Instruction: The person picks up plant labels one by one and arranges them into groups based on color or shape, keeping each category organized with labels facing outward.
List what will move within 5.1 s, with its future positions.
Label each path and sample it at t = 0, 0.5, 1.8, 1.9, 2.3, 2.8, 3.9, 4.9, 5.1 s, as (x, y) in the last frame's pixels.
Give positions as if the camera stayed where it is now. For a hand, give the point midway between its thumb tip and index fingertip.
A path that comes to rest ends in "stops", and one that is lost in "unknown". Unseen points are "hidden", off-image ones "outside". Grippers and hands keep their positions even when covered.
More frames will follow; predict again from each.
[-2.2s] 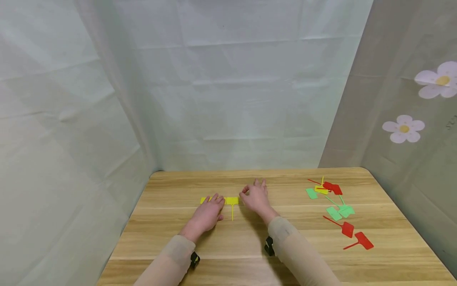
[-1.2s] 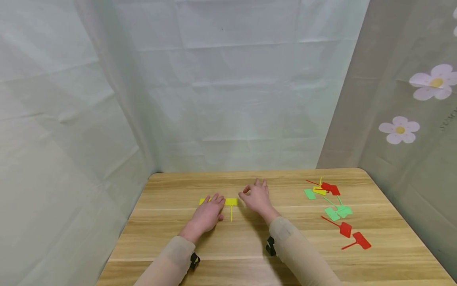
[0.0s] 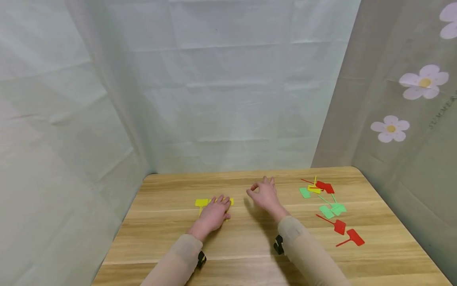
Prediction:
red T-shaped plant label: (329, 188) (329, 188) (329, 188) (329, 188) (333, 188) (338, 190) hidden (346, 195) (346, 195)
right hand: (241, 192) (244, 192) (288, 181) (295, 180) (308, 181) (318, 185) (310, 188) stops

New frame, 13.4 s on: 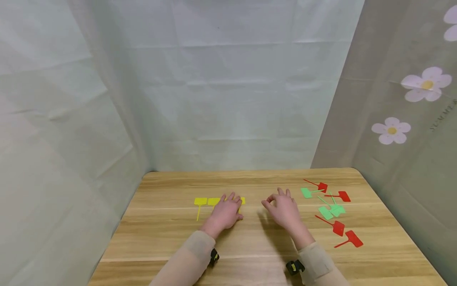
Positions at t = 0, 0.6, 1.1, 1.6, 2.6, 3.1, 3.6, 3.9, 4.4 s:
right hand: (257, 204) (258, 203) (259, 207) (264, 208) (316, 210) (319, 211) stops

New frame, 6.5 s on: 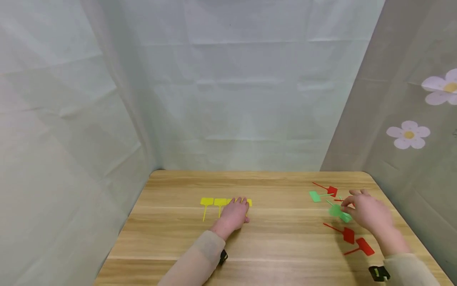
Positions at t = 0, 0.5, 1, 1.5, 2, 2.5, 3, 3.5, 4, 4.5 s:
green T-shaped plant label: (336, 211) (285, 203) (264, 200) (261, 201) (260, 201) stops
right hand: (333, 212) (284, 206) (264, 204) (261, 204) (259, 203) (258, 204) (258, 206) (258, 206) stops

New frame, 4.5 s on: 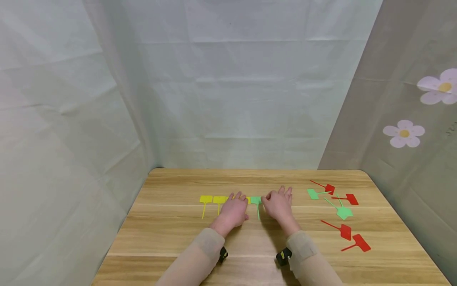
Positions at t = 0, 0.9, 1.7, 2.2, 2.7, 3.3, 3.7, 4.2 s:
left hand: (240, 209) (240, 210) (241, 210) (244, 207) (253, 208) (253, 211) unknown
right hand: (258, 200) (258, 200) (258, 200) (264, 201) (282, 206) (286, 207) (287, 208) unknown

